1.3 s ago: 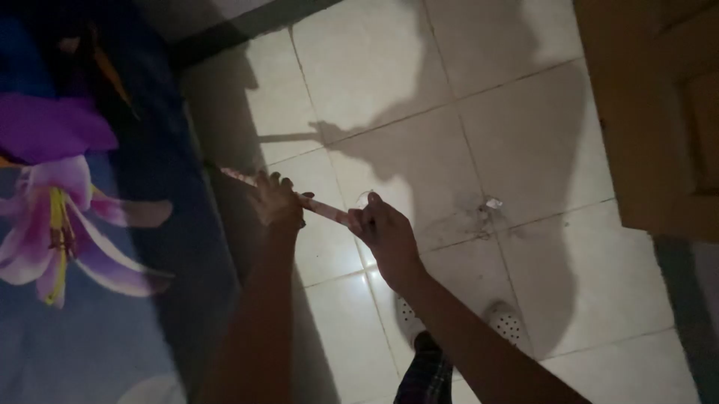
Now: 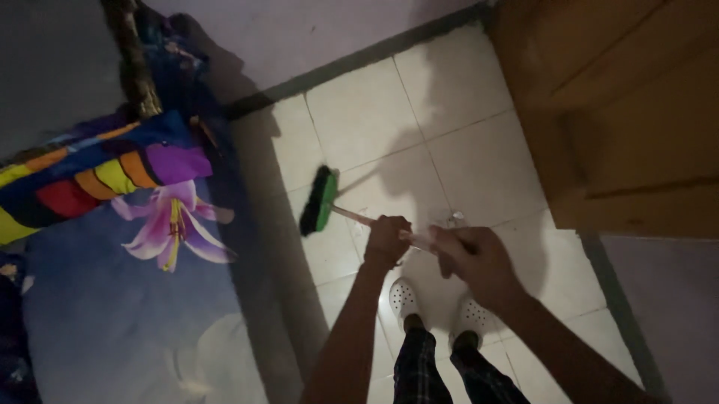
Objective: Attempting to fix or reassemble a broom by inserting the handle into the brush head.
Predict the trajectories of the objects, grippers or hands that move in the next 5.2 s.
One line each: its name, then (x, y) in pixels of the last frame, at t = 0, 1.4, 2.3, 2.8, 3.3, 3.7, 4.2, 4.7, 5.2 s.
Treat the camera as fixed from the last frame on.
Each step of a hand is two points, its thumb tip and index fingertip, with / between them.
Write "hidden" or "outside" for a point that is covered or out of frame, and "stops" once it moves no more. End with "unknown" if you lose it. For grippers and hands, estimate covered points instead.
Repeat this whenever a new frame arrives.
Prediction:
green broom with patterned handle: (365, 221) (374, 239) (352, 139) (306, 137) (365, 145) (330, 127) (403, 158) (406, 187) (414, 193)
left hand: (409, 239)/(410, 234) (422, 254)/(415, 239) (407, 171)/(410, 178) (311, 122)/(330, 122) (409, 171)/(425, 177) (337, 114)/(343, 113) (370, 108)/(391, 108) (270, 56)/(314, 52) (285, 94)/(336, 72)
right hand: (435, 234)/(444, 268) (431, 284)/(427, 297) (466, 283)/(473, 263) (530, 342)/(525, 320) (493, 289)/(510, 274) (488, 294)/(498, 273) (493, 271)/(498, 245) (510, 296)/(508, 267) (501, 282)/(503, 299)

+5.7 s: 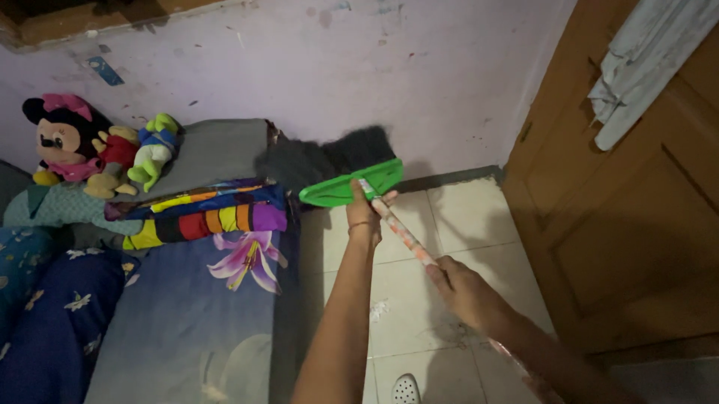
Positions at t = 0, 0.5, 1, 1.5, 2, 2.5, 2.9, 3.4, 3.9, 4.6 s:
green broom with patterned handle: (402, 232) (410, 233) (416, 233) (435, 268) (439, 287) (438, 289) (430, 294) (418, 291) (400, 304) (434, 294)
left hand: (352, 182)/(375, 184) (366, 188)/(389, 191) (378, 191)/(400, 195) (384, 207)/(407, 217) (412, 244)/(417, 255) (432, 296)/(419, 254) (416, 296)/(428, 283) (409, 300)/(412, 293) (396, 314)/(396, 311) (452, 306)/(452, 296)
right hand: (435, 270)/(437, 284) (442, 268)/(450, 279) (442, 259)/(447, 278) (465, 306)/(470, 316) (453, 320)/(456, 307) (445, 304)/(444, 310) (442, 310)/(433, 291) (445, 277)/(446, 289) (430, 270)/(437, 300) (467, 273)/(472, 298)

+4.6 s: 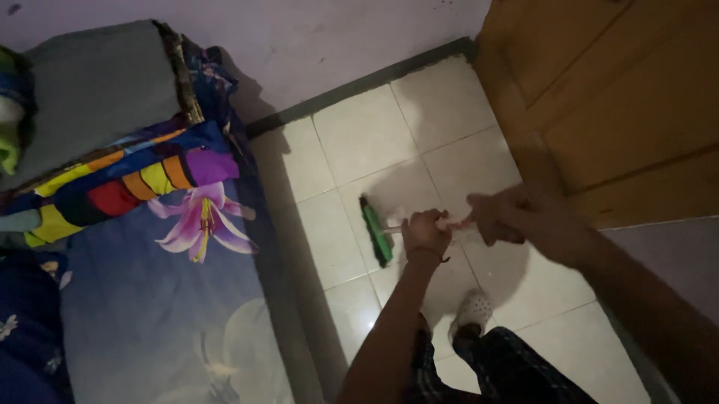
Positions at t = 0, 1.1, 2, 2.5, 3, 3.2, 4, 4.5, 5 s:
green broom with patterned handle: (433, 226) (389, 285) (475, 307) (494, 254) (474, 227) (427, 209) (353, 187) (296, 209) (382, 141)
left hand: (446, 227)/(444, 216) (401, 283)/(398, 276) (488, 294)/(482, 277) (504, 239)/(498, 231) (482, 221)/(481, 217) (444, 207)/(440, 192) (386, 193)/(392, 193) (341, 226)/(344, 227) (414, 149)/(418, 144)
right hand: (490, 207)/(495, 235) (425, 272)/(430, 287) (524, 279)/(566, 304) (539, 254)/(593, 279) (502, 221)/(539, 237) (458, 172)/(494, 208) (333, 158)/(358, 194) (333, 197)/(345, 226) (387, 95)/(409, 135)

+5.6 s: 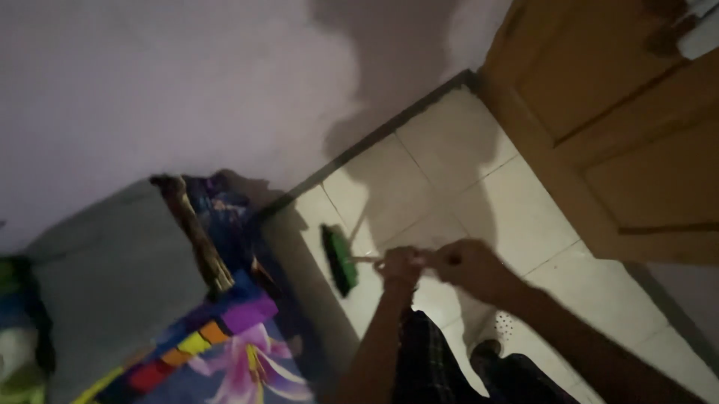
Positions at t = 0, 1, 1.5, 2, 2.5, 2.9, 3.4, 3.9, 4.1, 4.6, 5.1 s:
green broom with patterned handle: (388, 260) (362, 186) (407, 150) (452, 138) (424, 145) (475, 142) (485, 164) (563, 211) (574, 217) (559, 279) (576, 241)
left hand: (418, 262)/(416, 256) (392, 193)/(390, 192) (420, 170)/(427, 167) (480, 166)/(477, 168) (449, 168)/(435, 178) (502, 174)/(495, 180) (491, 195)/(496, 198) (562, 244)/(563, 248) (572, 241)/(574, 241) (570, 287)/(565, 288) (580, 264)/(568, 259)
right hand: (421, 262)/(445, 284) (393, 153)/(402, 181) (444, 110)/(450, 148) (505, 116)/(503, 150) (478, 106)/(477, 144) (545, 117)/(537, 152) (562, 134)/(560, 177) (648, 194)/(637, 237) (673, 193)/(665, 251) (649, 271)/(627, 292) (703, 241)/(672, 277)

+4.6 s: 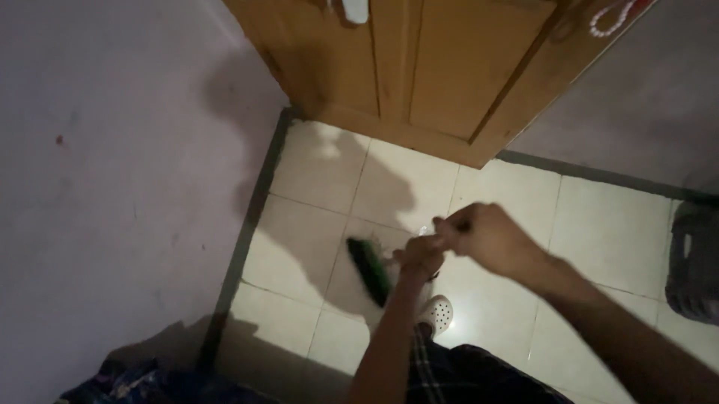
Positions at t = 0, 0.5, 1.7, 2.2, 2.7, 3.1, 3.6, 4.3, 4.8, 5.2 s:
green broom with patterned handle: (416, 250) (395, 219) (288, 165) (269, 108) (276, 111) (265, 105) (340, 125) (392, 137) (345, 155) (398, 153)
left hand: (443, 234)/(444, 235) (429, 217)/(422, 217) (327, 189)/(326, 190) (311, 125)/(305, 113) (318, 130)/(315, 119) (307, 129)/(306, 123) (384, 149)/(383, 153) (435, 165)/(434, 172) (383, 193)/(378, 192) (433, 185)/(429, 187)
right hand: (435, 223)/(443, 243) (435, 184)/(449, 218) (304, 158)/(312, 184) (276, 48)/(289, 93) (287, 73)/(289, 113) (273, 71)/(276, 102) (380, 69)/(381, 118) (407, 88)/(420, 140) (366, 149)/(366, 188) (416, 108)/(410, 158)

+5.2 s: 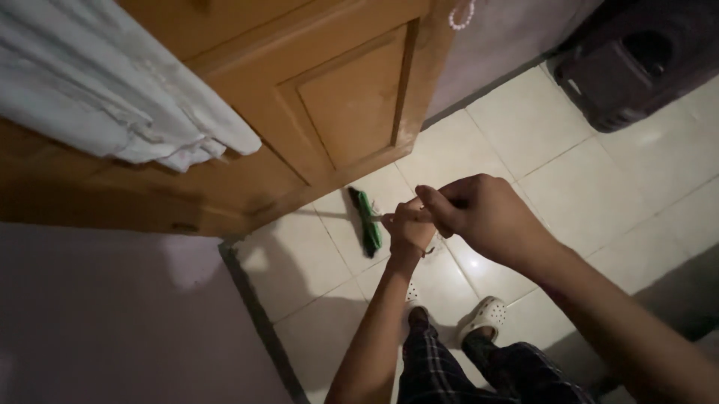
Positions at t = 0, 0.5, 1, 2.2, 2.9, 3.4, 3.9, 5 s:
green broom with patterned handle: (404, 218) (403, 245) (452, 169) (565, 323) (522, 289) (502, 272) (544, 309) (524, 275)
left hand: (439, 209)/(435, 210) (423, 244)/(420, 243) (457, 175)/(468, 161) (548, 318)/(536, 302) (558, 300)/(547, 312) (516, 259)/(513, 279) (540, 293)/(537, 311) (534, 260)/(534, 272)
right hand: (421, 193)/(448, 232) (425, 235)/(433, 251) (594, 137)/(522, 138) (508, 305)/(502, 283) (482, 289)/(483, 281) (465, 269)/(460, 260) (504, 299)/(494, 293) (477, 267)/(467, 262)

